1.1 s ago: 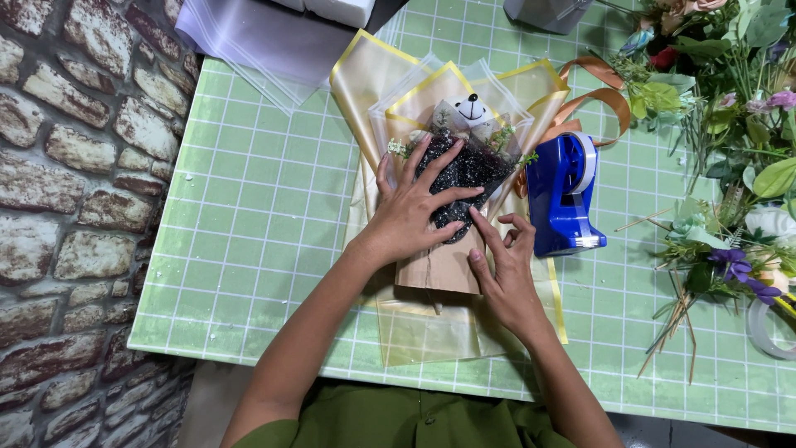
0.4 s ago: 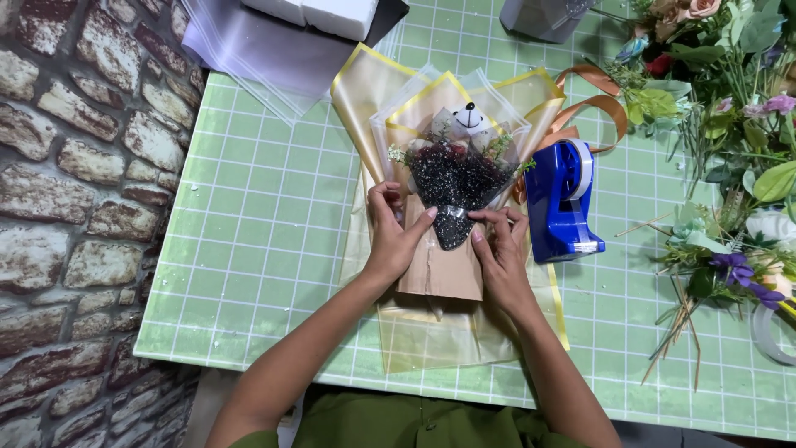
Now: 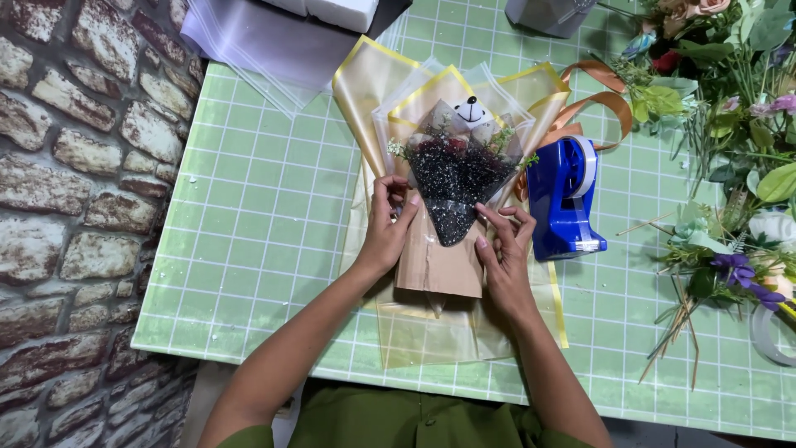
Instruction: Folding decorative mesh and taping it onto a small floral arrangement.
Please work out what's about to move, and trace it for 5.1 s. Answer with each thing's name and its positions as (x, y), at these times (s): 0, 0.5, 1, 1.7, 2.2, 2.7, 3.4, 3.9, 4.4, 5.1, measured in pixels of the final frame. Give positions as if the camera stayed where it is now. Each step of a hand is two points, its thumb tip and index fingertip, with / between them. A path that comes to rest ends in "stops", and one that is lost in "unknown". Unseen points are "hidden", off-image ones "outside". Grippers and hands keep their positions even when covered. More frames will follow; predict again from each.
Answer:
wrapped teddy bear bouquet with black mesh: (446, 172) (448, 171) (448, 172) (449, 172) (450, 173) (446, 169) (423, 167) (347, 149) (319, 145) (318, 145)
blue tape dispenser: (565, 199) (565, 199) (565, 199) (565, 199) (565, 199) (565, 199) (566, 201) (569, 199) (583, 199) (606, 198)
translucent yellow-edged wrapping sheet: (454, 320) (454, 320) (454, 320) (454, 320) (454, 320) (454, 320) (454, 320) (454, 320) (454, 320) (464, 242)
left hand: (417, 197)/(406, 183) (421, 201)/(413, 173) (443, 235)/(449, 217) (384, 183)/(358, 162) (439, 224)/(375, 176) (454, 246)/(434, 188) (457, 282)/(466, 241) (390, 256)/(395, 211) (363, 244)/(364, 206) (457, 247)/(449, 196)
right hand: (480, 237)/(478, 209) (493, 236)/(484, 209) (484, 247)/(474, 216) (497, 232)/(505, 200) (479, 241)/(509, 198) (469, 242)/(500, 198) (510, 225)/(538, 193) (517, 220)/(541, 190) (524, 217)/(555, 187) (551, 210)/(580, 185)

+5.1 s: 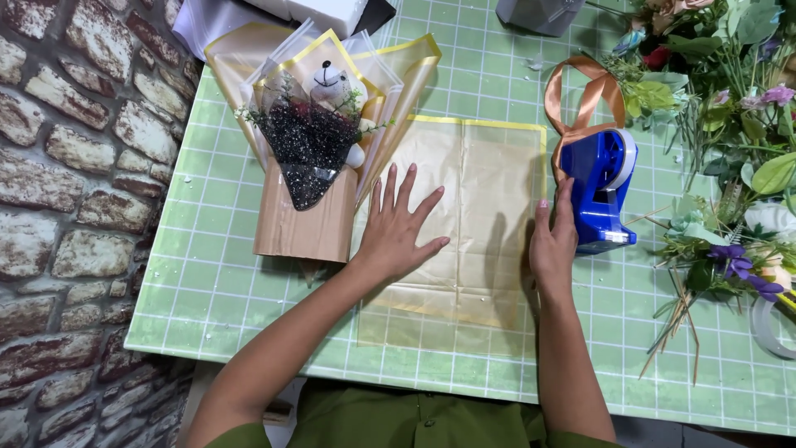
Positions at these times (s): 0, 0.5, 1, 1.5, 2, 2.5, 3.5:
left hand: (451, 242)/(442, 191) (448, 243)/(442, 197) (445, 243)/(440, 200) (474, 291)/(480, 237) (432, 232)/(421, 196) (425, 228)/(402, 190) (453, 269)/(468, 260)
right hand: (544, 204)/(573, 179) (522, 212)/(551, 180) (515, 224)/(523, 218) (504, 221)/(510, 223) (554, 218)/(550, 193) (470, 247)/(469, 216) (472, 238)/(485, 197)

